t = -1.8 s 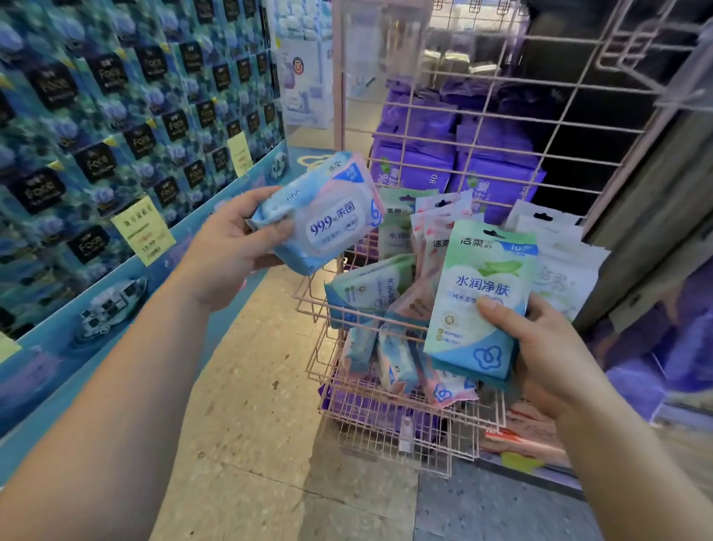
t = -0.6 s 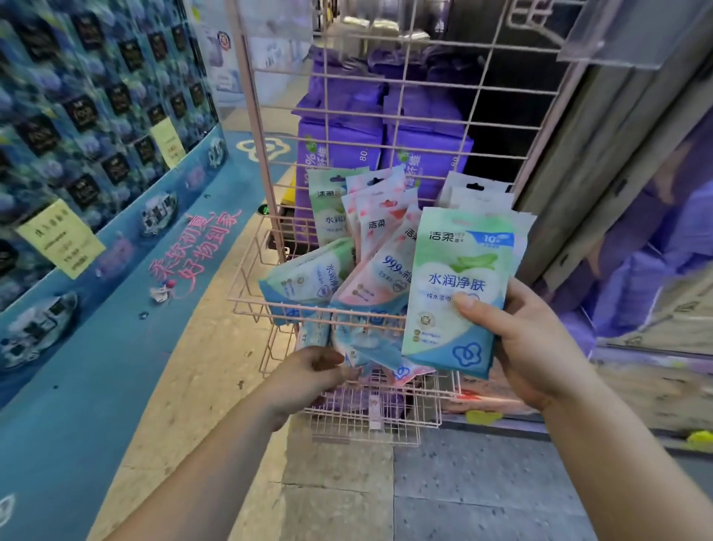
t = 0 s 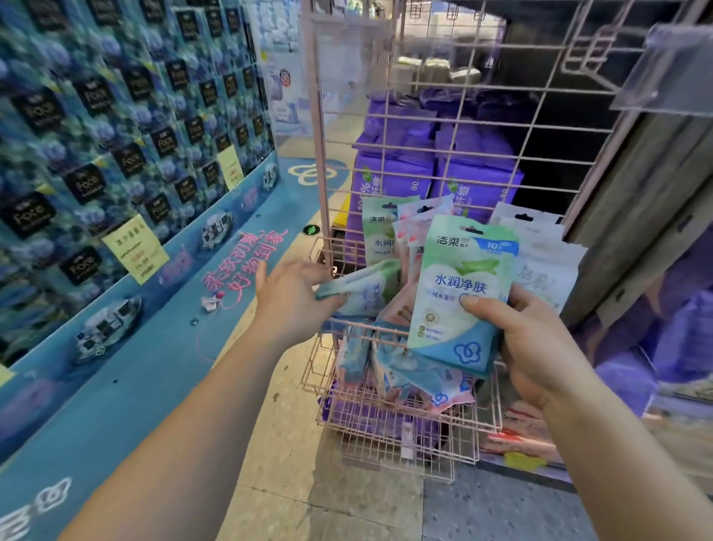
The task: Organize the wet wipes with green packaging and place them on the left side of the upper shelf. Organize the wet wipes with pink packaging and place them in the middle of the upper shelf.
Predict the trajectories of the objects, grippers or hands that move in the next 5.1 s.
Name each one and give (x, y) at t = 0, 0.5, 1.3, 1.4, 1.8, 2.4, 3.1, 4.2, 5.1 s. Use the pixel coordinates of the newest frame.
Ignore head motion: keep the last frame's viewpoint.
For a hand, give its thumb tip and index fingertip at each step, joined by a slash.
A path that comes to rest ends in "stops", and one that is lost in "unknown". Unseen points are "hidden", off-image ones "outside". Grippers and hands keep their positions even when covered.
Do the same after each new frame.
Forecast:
bunch of green wet wipe packs: (461, 294) (429, 292) (346, 270) (344, 266) (365, 281) (347, 275) (333, 266) (339, 263) (336, 278)
green wet wipe pack: (362, 290) (378, 272) (349, 260) (346, 258) hidden hidden hidden hidden hidden
pale green wet wipe pack: (385, 228) (385, 228) (385, 228) (385, 228) (385, 217) (353, 225) (339, 208) (345, 205) (345, 205)
pink wet wipe pack: (402, 303) (402, 303) (402, 303) (402, 303) (402, 303) (402, 303) (402, 303) (402, 303) (454, 290)
left hand: (343, 293)/(333, 285) (375, 300)/(369, 285) (353, 285)/(346, 240) (346, 288)/(343, 241) (365, 228)/(372, 220) (325, 206)/(354, 221) (340, 245)/(329, 207) (332, 294)/(328, 236) (440, 310)/(424, 288)
right hand: (463, 301)/(466, 282) (425, 272)/(417, 269) (319, 277)/(369, 228) (324, 278)/(373, 222) (367, 280)/(382, 256) (341, 278)/(388, 225) (320, 273)/(351, 230) (329, 259)/(355, 241) (484, 341)/(477, 316)

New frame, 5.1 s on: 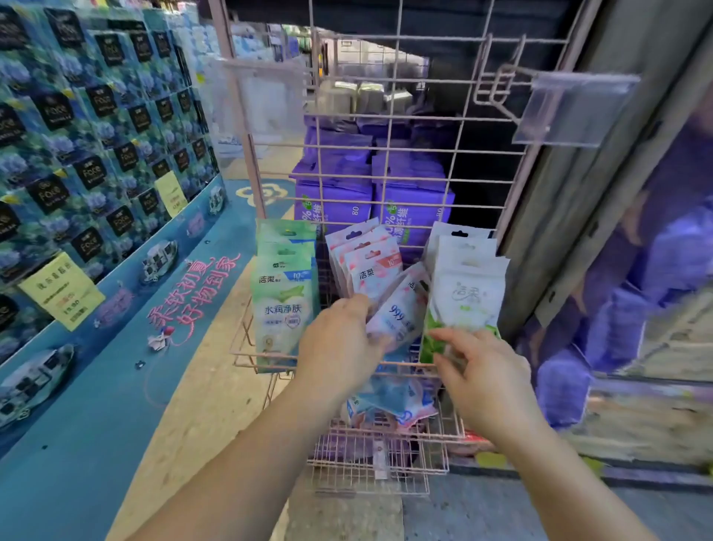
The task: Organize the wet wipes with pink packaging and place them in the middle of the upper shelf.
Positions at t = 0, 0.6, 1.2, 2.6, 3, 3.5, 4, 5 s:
pink wet wipe pack: (399, 312) (380, 300) (378, 299) (369, 305) (364, 313) stops
bunch of white leaf-print wipe packs: (465, 296) (465, 296) (465, 296) (465, 296) (469, 303) (460, 301) (462, 301) (453, 305)
left hand: (390, 332)/(372, 311) (372, 324)/(363, 331) (382, 305)/(362, 279) (372, 310)/(347, 282) (468, 327)/(432, 274) (455, 323)/(450, 259) (464, 337)/(437, 267) (452, 339)/(427, 285)
right hand: (434, 358)/(426, 334) (403, 332)/(404, 305) (369, 288)/(381, 265) (357, 299)/(370, 276) (491, 313)/(518, 279) (475, 310)/(456, 265) (467, 324)/(476, 259) (461, 329)/(469, 287)

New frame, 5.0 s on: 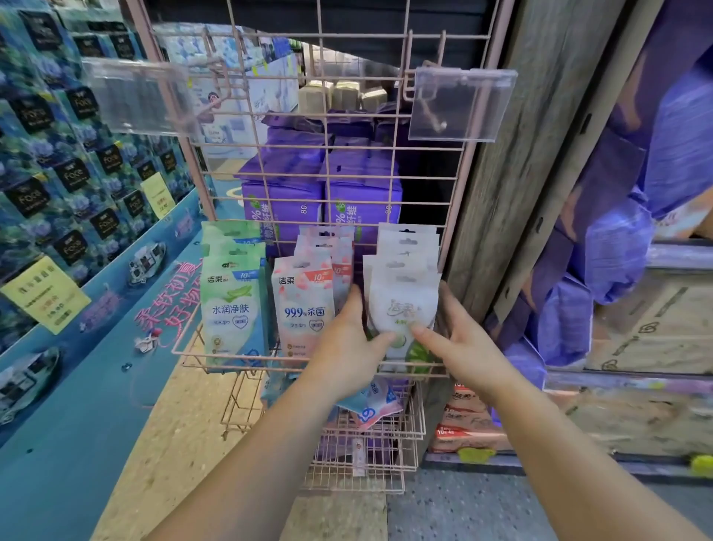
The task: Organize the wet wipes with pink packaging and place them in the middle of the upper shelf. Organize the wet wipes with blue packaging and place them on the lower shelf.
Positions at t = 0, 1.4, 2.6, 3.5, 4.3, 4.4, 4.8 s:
bunch of white leaf-print wipe packs: (402, 301) (424, 299) stops
blue wet wipe pack: (365, 398) (365, 398) (365, 398) (365, 398) (341, 379) (343, 382) (327, 403)
left hand: (398, 335)/(376, 282) (214, 320)/(210, 296) (225, 310)/(226, 294) (196, 376)/(191, 353) (312, 410)/(307, 382) (311, 406)/(306, 385) (316, 406)/(317, 392)
right hand: (405, 325)/(420, 283) (337, 452)/(327, 448) (218, 317)/(250, 263) (270, 441)/(260, 442) (336, 362)/(348, 384) (328, 371)/(344, 383) (334, 409)/(322, 413)

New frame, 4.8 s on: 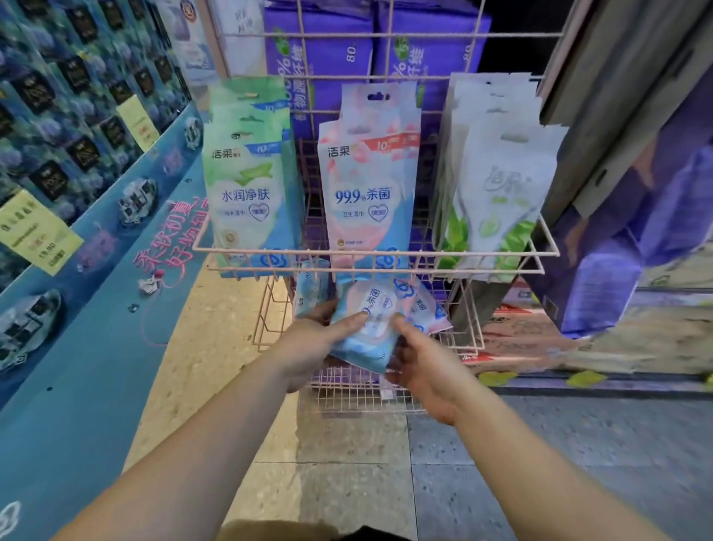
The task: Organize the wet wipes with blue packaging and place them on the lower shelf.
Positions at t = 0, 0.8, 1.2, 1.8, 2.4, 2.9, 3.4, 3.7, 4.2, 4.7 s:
blue wet wipe pack: (369, 321) (330, 326) (327, 326) (397, 331) (414, 284) (414, 281) (406, 286) stops
blue wet wipe pack: (424, 311) (405, 305) (421, 315) (420, 320) (418, 327) stops
blue wet wipe pack: (358, 320) (358, 320) (358, 320) (358, 320) (358, 320) (358, 320) (358, 320) (356, 303) (379, 296) (370, 284)
blue wet wipe pack: (311, 288) (311, 288) (311, 288) (311, 288) (311, 288) (311, 288) (313, 294) (299, 296) (304, 306) (310, 309)
left hand: (367, 318)/(364, 305) (324, 328)/(318, 321) (315, 327)/(311, 320) (387, 336)/(372, 302) (399, 283)/(372, 296) (401, 272)/(380, 258) (339, 311)/(322, 281) (304, 311)/(293, 285) (288, 305)/(289, 291) (285, 321)/(286, 318)
right hand: (386, 322)/(372, 328) (399, 326)/(423, 301) (430, 309)/(438, 295) (417, 350)/(418, 312) (429, 287)/(447, 284) (430, 276)/(448, 263) (351, 323)/(380, 285) (349, 317)/(376, 288) (397, 282)/(408, 270) (400, 262)/(403, 262)

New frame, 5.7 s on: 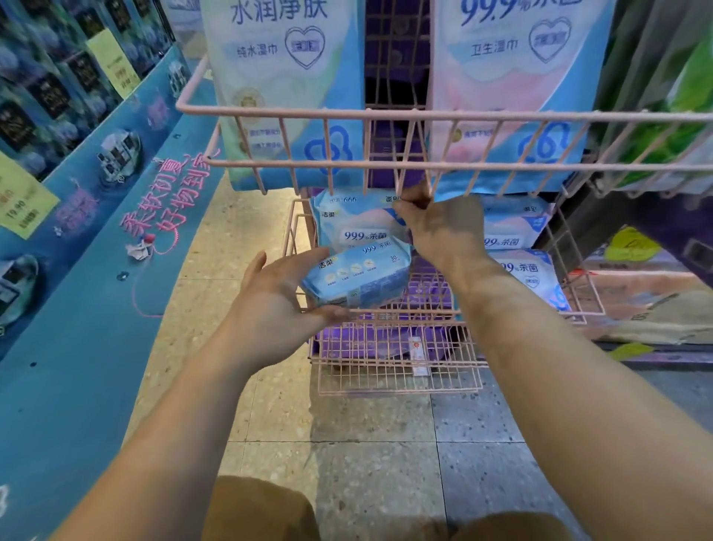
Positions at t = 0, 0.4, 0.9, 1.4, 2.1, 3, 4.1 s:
blue wet wipe pack: (521, 281) (521, 281) (521, 281) (521, 281) (521, 281) (521, 281) (501, 279)
blue wet wipe pack: (360, 220) (368, 225) (368, 225) (368, 225) (375, 220) (392, 208) (378, 224)
blue wet wipe pack: (356, 274) (375, 284) (371, 271) (375, 279) (346, 277) (342, 241) (380, 278)
left hand: (350, 310)/(332, 243) (341, 306)/(363, 258) (341, 300)/(355, 285) (333, 247)/(322, 224) (353, 225)/(331, 197) (350, 252)/(341, 208) (371, 257)/(342, 226)
right hand: (399, 201)/(405, 212) (410, 249)/(421, 246) (411, 280)/(415, 267) (417, 286)/(414, 267) (352, 272)/(392, 255) (413, 258)/(384, 219) (487, 281)/(490, 262)

